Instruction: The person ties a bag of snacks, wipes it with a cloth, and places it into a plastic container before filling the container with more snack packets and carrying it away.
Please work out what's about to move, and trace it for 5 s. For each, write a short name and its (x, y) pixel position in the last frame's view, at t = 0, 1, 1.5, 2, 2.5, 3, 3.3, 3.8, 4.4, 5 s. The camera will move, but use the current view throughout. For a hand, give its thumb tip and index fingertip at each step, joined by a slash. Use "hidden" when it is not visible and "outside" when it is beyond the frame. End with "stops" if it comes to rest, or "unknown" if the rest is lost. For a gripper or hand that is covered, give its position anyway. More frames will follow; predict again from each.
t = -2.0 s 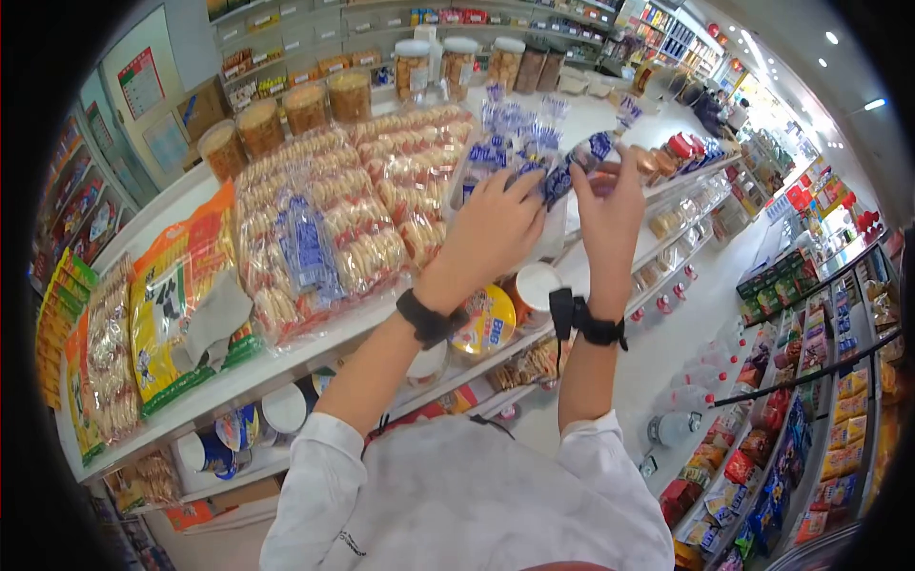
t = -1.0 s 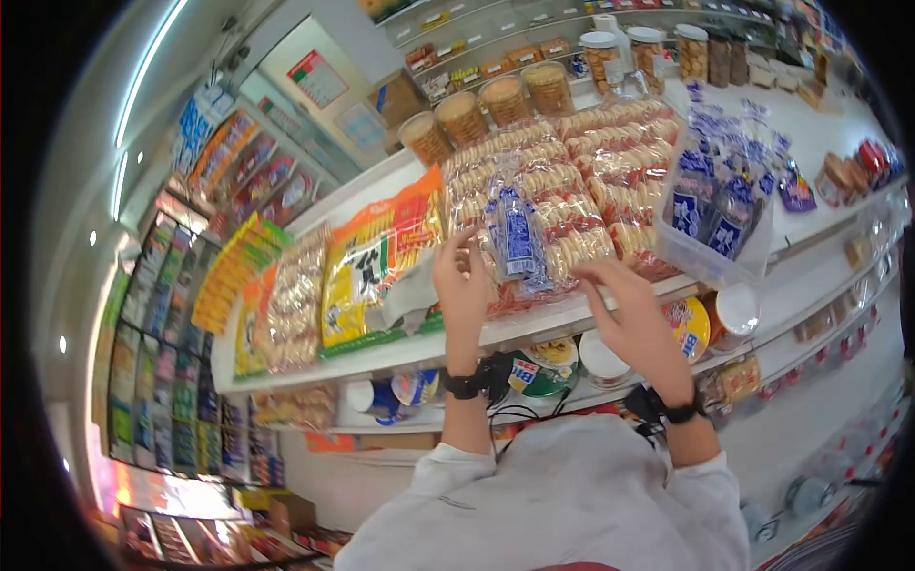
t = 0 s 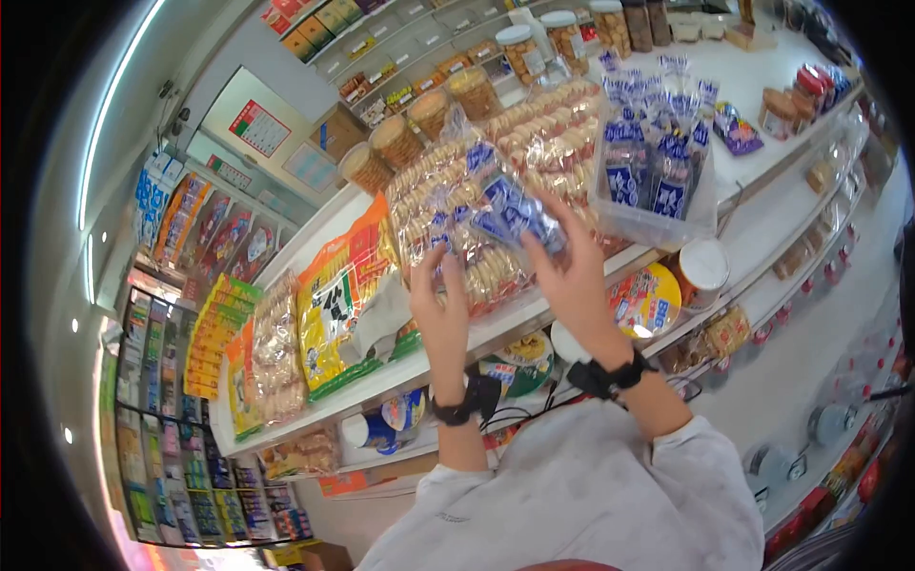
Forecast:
blue-labelled snack packet: (510, 200) (482, 285) (488, 273) (456, 295) (467, 307) (471, 299) (486, 276) (529, 191) stops
blue-labelled snack packet: (442, 240) (442, 240) (442, 240) (442, 240) (442, 240) (442, 240) (442, 240) (443, 252) (415, 275) (415, 282)
left hand: (453, 261)/(442, 244) (459, 297)/(436, 257) (475, 299)/(445, 262) (382, 314)/(453, 248) (409, 316)/(477, 262) (419, 304)/(480, 262) (465, 283)/(451, 251) (461, 265)/(430, 241) (397, 290)/(402, 273) (388, 301)/(401, 283)
right hand: (529, 239)/(543, 195) (505, 358)/(506, 286) (519, 331)/(505, 286) (488, 379)/(446, 337) (485, 384)/(455, 343) (483, 380)/(460, 322) (494, 318)/(492, 261) (494, 252)/(495, 204) (517, 245)/(513, 220) (517, 245)/(516, 223)

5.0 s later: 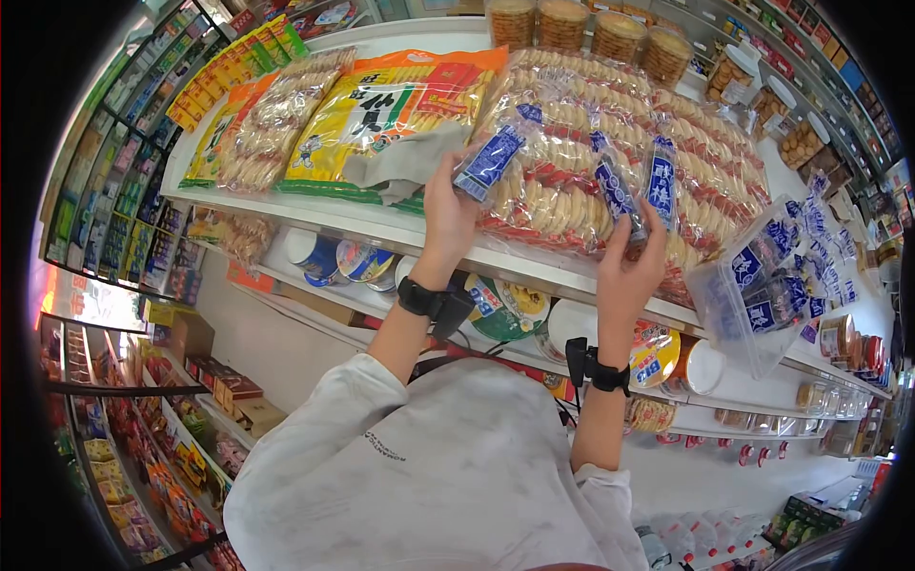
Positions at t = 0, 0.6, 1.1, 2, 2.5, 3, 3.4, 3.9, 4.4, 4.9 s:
blue-labelled snack packet: (616, 193) (627, 197) (632, 193) (606, 191) (604, 191) (610, 197) (628, 229) (778, 344) (795, 312) (789, 313)
blue-labelled snack packet: (490, 157) (497, 160) (502, 163) (502, 163) (498, 164) (509, 158) (517, 167) (684, 303) (803, 309) (792, 296)
left hand: (448, 152)/(475, 146) (447, 154)/(474, 147) (455, 151)/(480, 145) (452, 153)/(483, 146) (450, 151)/(480, 145) (468, 154)/(484, 134) (468, 171)/(502, 136) (653, 320)/(679, 215) (776, 307)/(804, 245) (758, 276)/(787, 238)
right hand: (625, 221)/(641, 203) (640, 229)/(656, 213) (626, 233)/(654, 216) (569, 237)/(583, 211) (566, 236)/(580, 210) (585, 238)/(618, 197) (632, 281)/(670, 232) (740, 361)/(809, 354) (784, 328)/(826, 321) (791, 335)/(806, 331)

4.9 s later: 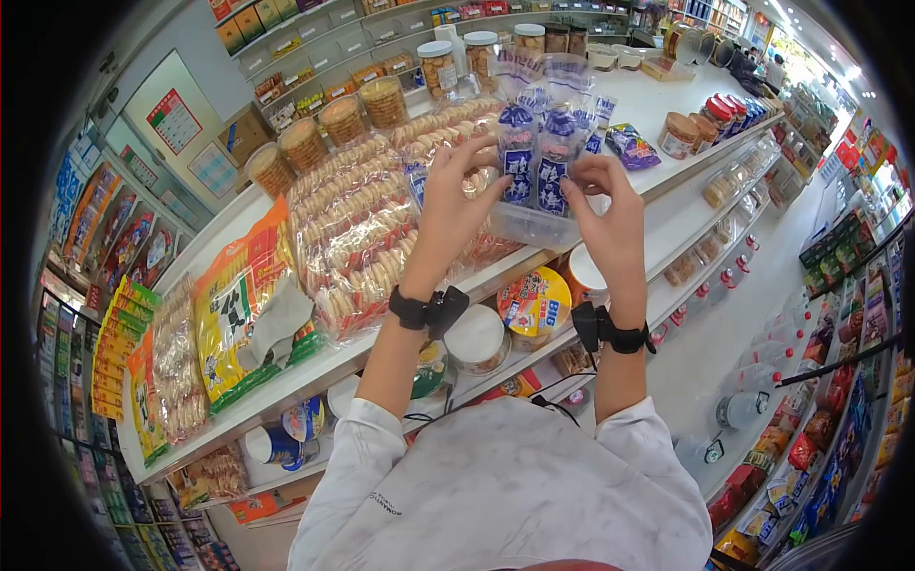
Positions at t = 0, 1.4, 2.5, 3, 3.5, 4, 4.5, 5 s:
blue-labelled snack packet: (417, 186) (427, 189) (623, 181) (571, 198) (567, 208) (604, 195) (574, 209) (582, 212)
blue-labelled snack packet: (553, 174) (548, 202) stops
blue-labelled snack packet: (516, 168) (518, 183) hidden hidden hidden hidden hidden (524, 198)
left hand: (507, 182)/(497, 141) (435, 196)/(410, 177) (562, 190)/(542, 139) (543, 185)/(531, 151) (541, 190)/(542, 162) (531, 184)/(527, 161) (537, 191)/(528, 161) (522, 189)/(516, 170)
right hand: (568, 183)/(579, 167) (611, 214)/(608, 210) (647, 185)/(669, 159) (587, 198)/(596, 170) (564, 202)/(584, 179) (624, 178)/(639, 163) (571, 201)/(591, 179) (585, 196)/(607, 192)

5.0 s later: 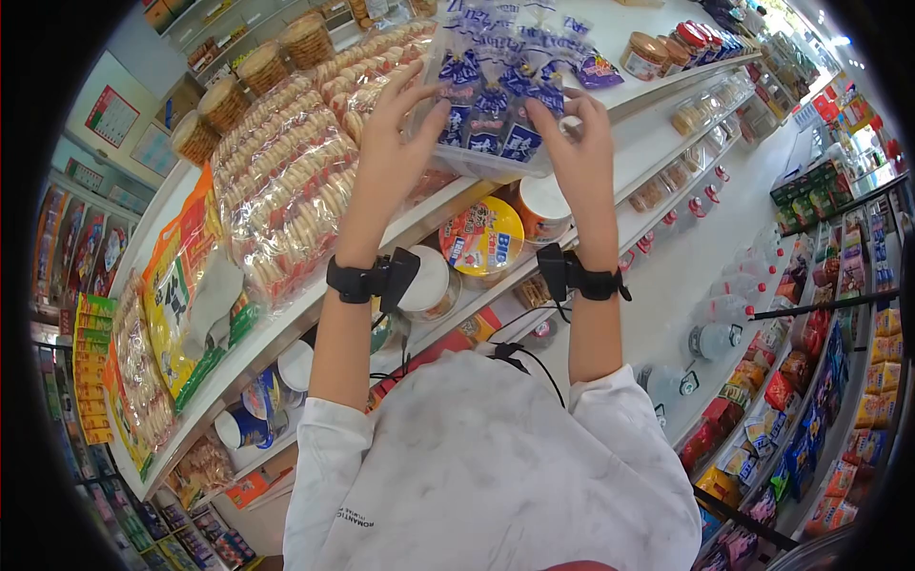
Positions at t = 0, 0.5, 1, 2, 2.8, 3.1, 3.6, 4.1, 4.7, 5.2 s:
clear plastic container: (493, 126) (491, 122) (507, 115) (568, 329) (715, 410) (748, 406) (774, 367) (806, 277) (821, 249) (822, 249)
left hand: (446, 109)/(440, 88) (447, 106)/(415, 80) (461, 153)/(428, 116) (516, 362)/(528, 331) (698, 414)/(707, 380) (744, 410)/(734, 386) (762, 366)/(760, 369) (798, 272)/(799, 274) (819, 237)/(816, 239) (821, 232)/(817, 236)
right hand: (529, 112)/(558, 108) (535, 129)/(550, 108) (535, 170)/(535, 145) (593, 387)/(611, 344) (708, 439)/(702, 428) (738, 430)/(740, 424) (768, 387)/(766, 379) (808, 290)/(804, 285) (817, 254)/(814, 249) (818, 245)/(815, 239)

